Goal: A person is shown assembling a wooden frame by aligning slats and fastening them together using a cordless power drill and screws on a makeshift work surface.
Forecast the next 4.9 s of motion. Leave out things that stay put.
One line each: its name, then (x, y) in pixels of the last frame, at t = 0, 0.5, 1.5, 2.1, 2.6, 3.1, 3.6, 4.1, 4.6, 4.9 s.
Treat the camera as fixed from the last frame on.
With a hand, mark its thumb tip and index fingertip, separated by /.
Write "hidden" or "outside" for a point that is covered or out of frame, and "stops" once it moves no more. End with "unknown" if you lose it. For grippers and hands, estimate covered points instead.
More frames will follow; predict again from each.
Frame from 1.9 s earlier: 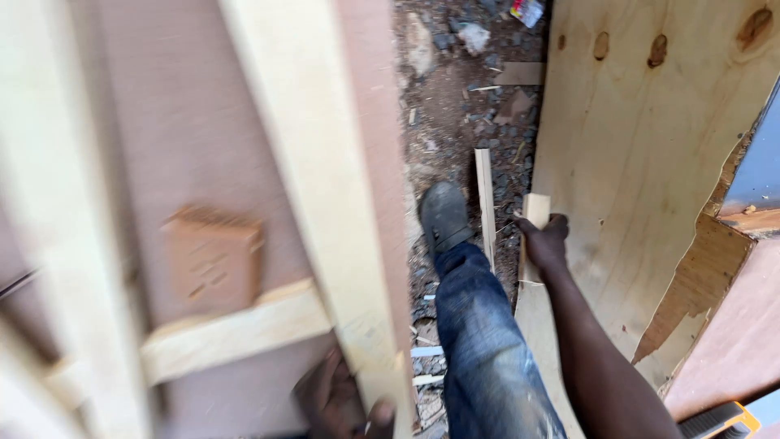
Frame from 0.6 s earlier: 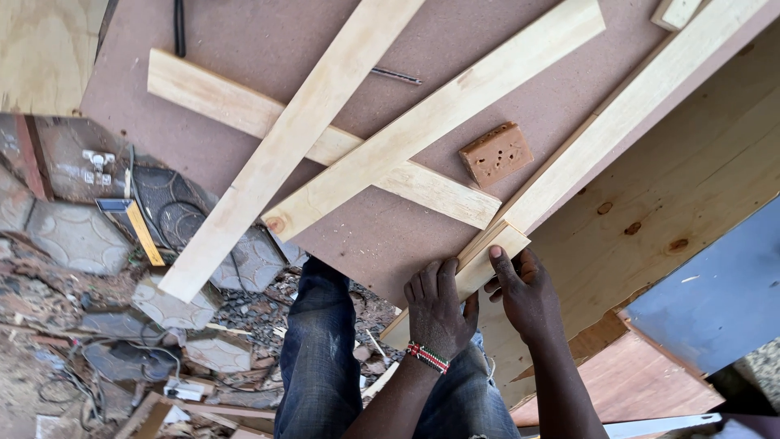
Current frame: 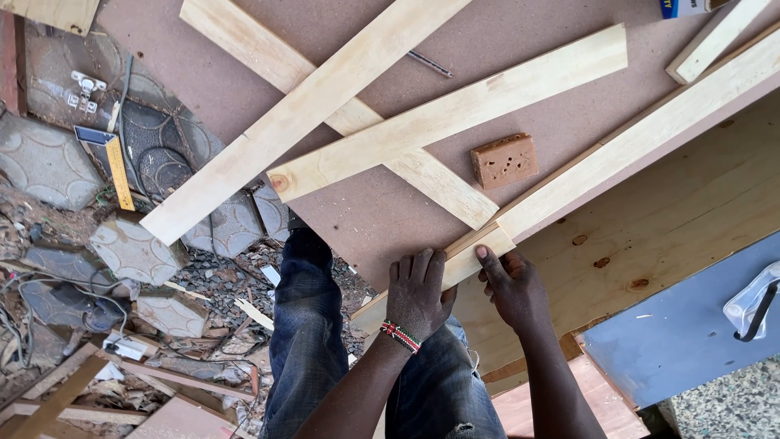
left hand: (455, 279)/(442, 254) (452, 278)/(443, 252) (445, 289)/(438, 258) (448, 287)/(437, 256) (474, 269)/(456, 240) (474, 277)/(457, 241) (471, 270)/(456, 240) (475, 269)/(462, 239) (487, 263)/(473, 241) (487, 261)/(474, 241)
right hand: (481, 249)/(484, 274) (480, 246)/(486, 278) (482, 244)/(494, 270) (487, 245)/(488, 261) (485, 247)/(491, 260) (601, 187)/(583, 187) outside (587, 189)/(587, 185) (532, 216)/(526, 219) (533, 158)/(530, 170)

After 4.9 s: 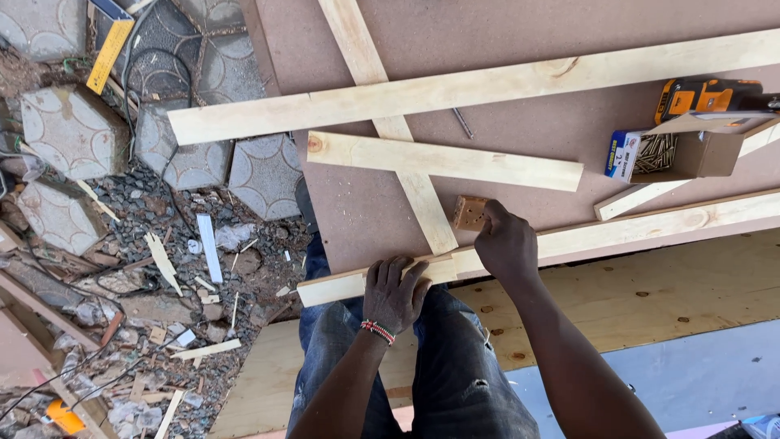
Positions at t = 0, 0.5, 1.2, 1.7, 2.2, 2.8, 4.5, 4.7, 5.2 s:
brown soap block with holes: (473, 213) (473, 219) (496, 192) (483, 201) stops
orange cordless drill: (719, 99) (719, 99) (719, 99) (719, 99) (719, 99) (719, 99) (524, 348) (491, 358) (473, 347)
metal screw: hidden hidden (502, 208) (470, 246) (440, 281) (431, 284) hidden (431, 291) (432, 292)
right hand: (493, 222)/(488, 228) (493, 228)/(485, 218) (508, 217)/(512, 208) (502, 216)/(505, 199) (449, 287)/(448, 284) (429, 285)/(436, 287) (516, 378)/(513, 358) (483, 389)/(498, 361) (477, 373)/(473, 351)

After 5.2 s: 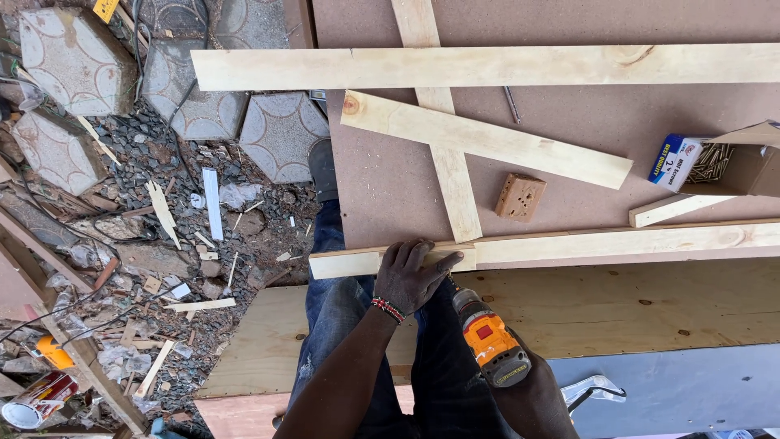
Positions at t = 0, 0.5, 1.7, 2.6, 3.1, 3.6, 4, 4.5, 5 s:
orange cordless drill: (491, 341) (486, 335) (475, 330) (471, 323) (482, 340) (483, 333) (472, 331) (468, 330) (464, 333)
right hand: (490, 367)/(486, 344) (495, 365)/(490, 325) (490, 366)/(492, 346) (488, 365)/(483, 336) (498, 373)/(505, 334) (488, 372)/(502, 341) (478, 368)/(489, 344) stops

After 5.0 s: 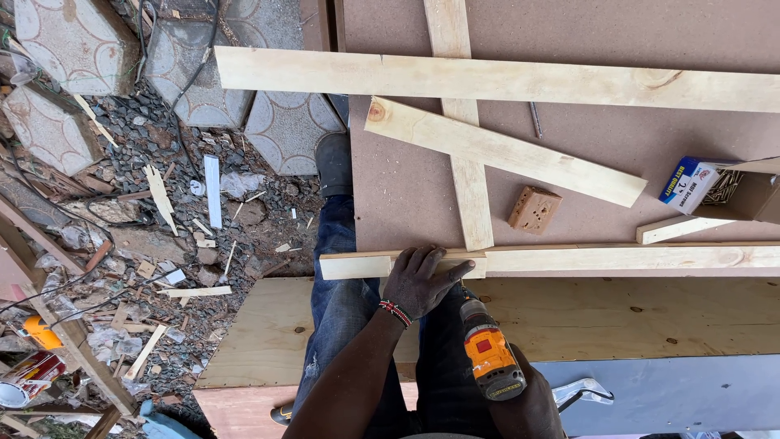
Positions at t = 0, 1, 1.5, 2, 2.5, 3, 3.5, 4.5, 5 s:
left hand: (453, 276)/(470, 264) (455, 275)/(471, 264) (453, 273)/(471, 263) (454, 272)/(472, 263) (446, 273)/(454, 248) (445, 274)/(455, 250) (445, 278)/(455, 250) (455, 277)/(463, 249) (455, 276)/(463, 248)
right hand: (487, 374)/(494, 352) (490, 365)/(494, 342) (491, 364)/(496, 343) (493, 363)/(492, 353) (495, 363)/(490, 347) (492, 366)/(492, 333) (498, 368)/(491, 343) (493, 369)/(491, 334) (490, 365)/(488, 347)

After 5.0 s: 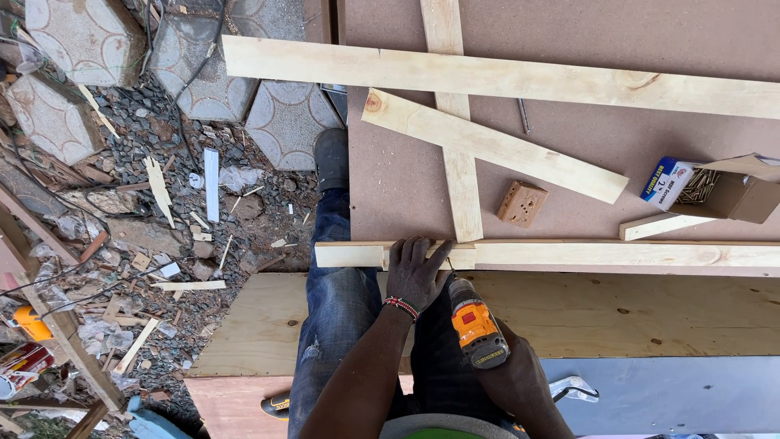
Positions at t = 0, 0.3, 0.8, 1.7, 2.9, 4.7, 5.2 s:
left hand: (443, 268)/(451, 240) (442, 267)/(451, 240) (442, 267)/(451, 240) (442, 266)/(450, 240) (390, 263)/(402, 239) (677, 185)/(677, 184) (723, 226)/(720, 214)

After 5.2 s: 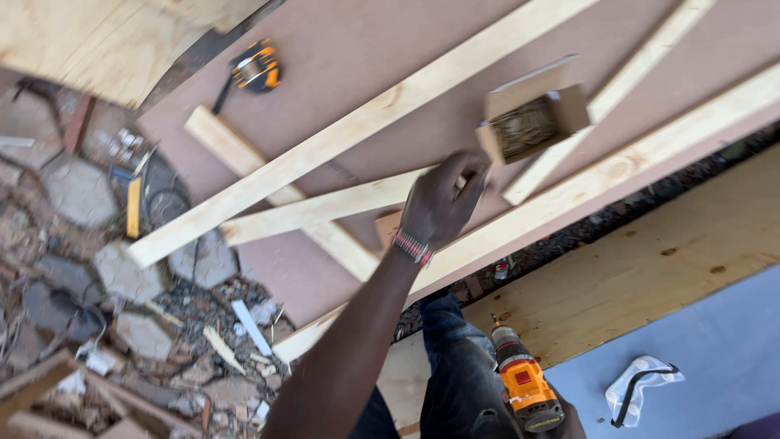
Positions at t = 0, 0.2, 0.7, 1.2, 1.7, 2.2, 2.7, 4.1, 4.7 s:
orange cordless drill: hidden (493, 383) (407, 389) (432, 386) (477, 370) (437, 361) (430, 364) (406, 357) (392, 355)
metal screw: (485, 184) (430, 242) (329, 347) (329, 349) (384, 313) (389, 313) (399, 310) hidden hidden
left hand: (489, 175)/(488, 164) (380, 299)/(377, 304) (317, 342)/(326, 340) (319, 338)/(327, 343) (386, 310)/(395, 307) (387, 306)/(394, 298) (400, 308)/(402, 300) (365, 297)/(392, 300) (375, 301)/(392, 303)

